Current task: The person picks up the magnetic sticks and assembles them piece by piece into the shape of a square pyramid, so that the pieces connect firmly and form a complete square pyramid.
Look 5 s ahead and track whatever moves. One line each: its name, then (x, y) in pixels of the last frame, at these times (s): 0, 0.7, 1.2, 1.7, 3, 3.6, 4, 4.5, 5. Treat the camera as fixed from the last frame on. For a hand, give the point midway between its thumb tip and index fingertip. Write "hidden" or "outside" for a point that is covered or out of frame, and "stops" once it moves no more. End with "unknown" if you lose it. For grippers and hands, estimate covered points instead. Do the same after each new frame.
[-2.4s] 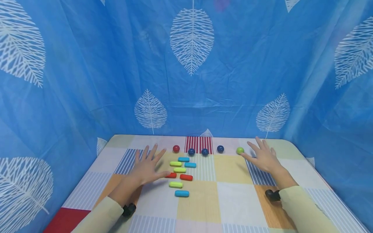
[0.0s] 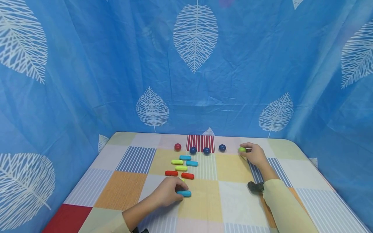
green magnetic ball: (242, 150) (242, 153) (239, 161) (235, 170) (227, 186) (229, 185) (233, 181) (236, 178) (235, 177)
light blue magnetic stick: (184, 194) (185, 194) (194, 189) (203, 182) (216, 186) (218, 185) (222, 180) (225, 177) (225, 177)
left hand: (187, 197) (189, 198) (198, 192) (208, 184) (219, 188) (218, 175) (213, 155) (211, 151) (211, 151)
right hand: (242, 150) (242, 153) (238, 161) (235, 171) (229, 186) (230, 186) (234, 182) (236, 179) (236, 179)

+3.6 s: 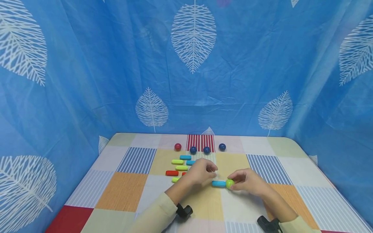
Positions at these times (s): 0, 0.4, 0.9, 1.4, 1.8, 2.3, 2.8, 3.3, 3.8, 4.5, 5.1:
green magnetic ball: (230, 184) (234, 180) (236, 177) (235, 176) (236, 177) (235, 176) (236, 177) (236, 179) (235, 182) (234, 184) (234, 188)
light blue magnetic stick: (219, 184) (222, 179) (225, 176) (225, 176) (225, 176) (225, 176) (225, 176) (225, 178) (224, 182) (223, 183) (221, 182)
dark blue magnetic ball: (206, 150) (206, 150) (206, 150) (206, 150) (208, 152) (209, 153) (211, 157) (211, 170) (212, 180) stops
left hand: (219, 174) (213, 154) (211, 150) (211, 150) (212, 153) (213, 154) (214, 157) (215, 171) (215, 180) (211, 181) (189, 181)
right hand: (230, 185) (234, 181) (236, 178) (236, 177) (236, 177) (236, 177) (236, 178) (237, 180) (236, 183) (231, 181) (222, 183)

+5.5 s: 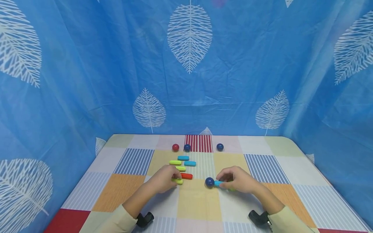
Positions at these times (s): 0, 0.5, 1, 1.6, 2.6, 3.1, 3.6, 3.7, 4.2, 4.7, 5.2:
green magnetic ball: (232, 189) (236, 193) (237, 196) (234, 198) stops
light blue magnetic stick: (219, 183) (223, 184) (228, 186) stops
dark blue magnetic ball: (209, 182) (215, 177) (221, 176) (224, 175) (226, 175) stops
yellow-green magnetic stick: (178, 182) (178, 182) (179, 182) (182, 181) (206, 176) (212, 174) (217, 174) stops
left hand: (181, 184) (181, 185) (182, 186) (187, 184) (210, 179) (216, 176) (220, 175) (220, 175) (222, 172) (220, 150) (222, 146)
right hand: (219, 184) (223, 183) (225, 184) (227, 186) stops

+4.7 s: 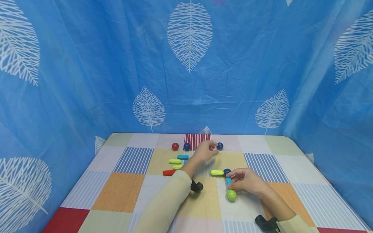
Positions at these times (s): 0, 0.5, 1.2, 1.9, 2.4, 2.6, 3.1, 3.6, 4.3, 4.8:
dark blue magnetic ball: (220, 146) (219, 146) (221, 150) (217, 149) (216, 150) (216, 152) (210, 160) (205, 166) (205, 174) (206, 172)
left hand: (219, 149) (222, 145) (224, 150) (221, 150) (220, 151) (219, 153) (214, 160) (209, 167) (209, 176) (210, 174)

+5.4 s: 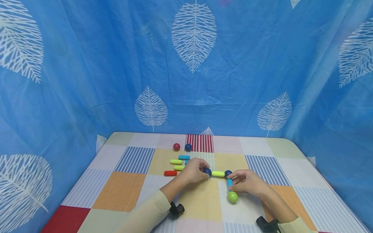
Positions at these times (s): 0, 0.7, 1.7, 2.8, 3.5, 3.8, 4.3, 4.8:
green magnetic ball: (233, 197) (233, 197) (213, 200) (203, 195) stops
light blue magnetic stick: (230, 184) (230, 184) (223, 196) (215, 196) stops
dark blue magnetic ball: (228, 174) (229, 175) (233, 191) (227, 198) stops
yellow-green magnetic stick: (218, 173) (219, 174) (226, 181) (226, 185) stops
dark blue magnetic ball: (207, 172) hidden (220, 172) (224, 176) stops
left hand: (211, 174) (215, 183) (217, 203) (206, 198) (196, 181) (193, 177) stops
right hand: (230, 185) (231, 176) (233, 193) (227, 200) (229, 187) (228, 180) (226, 176) (225, 177)

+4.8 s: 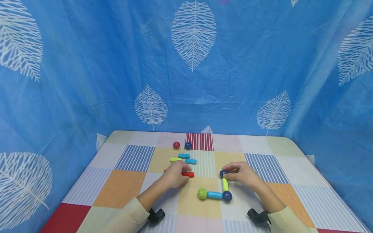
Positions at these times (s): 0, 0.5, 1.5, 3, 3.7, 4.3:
red magnetic stick: (188, 175) (190, 175) (195, 175) (210, 172) stops
left hand: (192, 177) (193, 178) (199, 179) (213, 175) (215, 175) (208, 161)

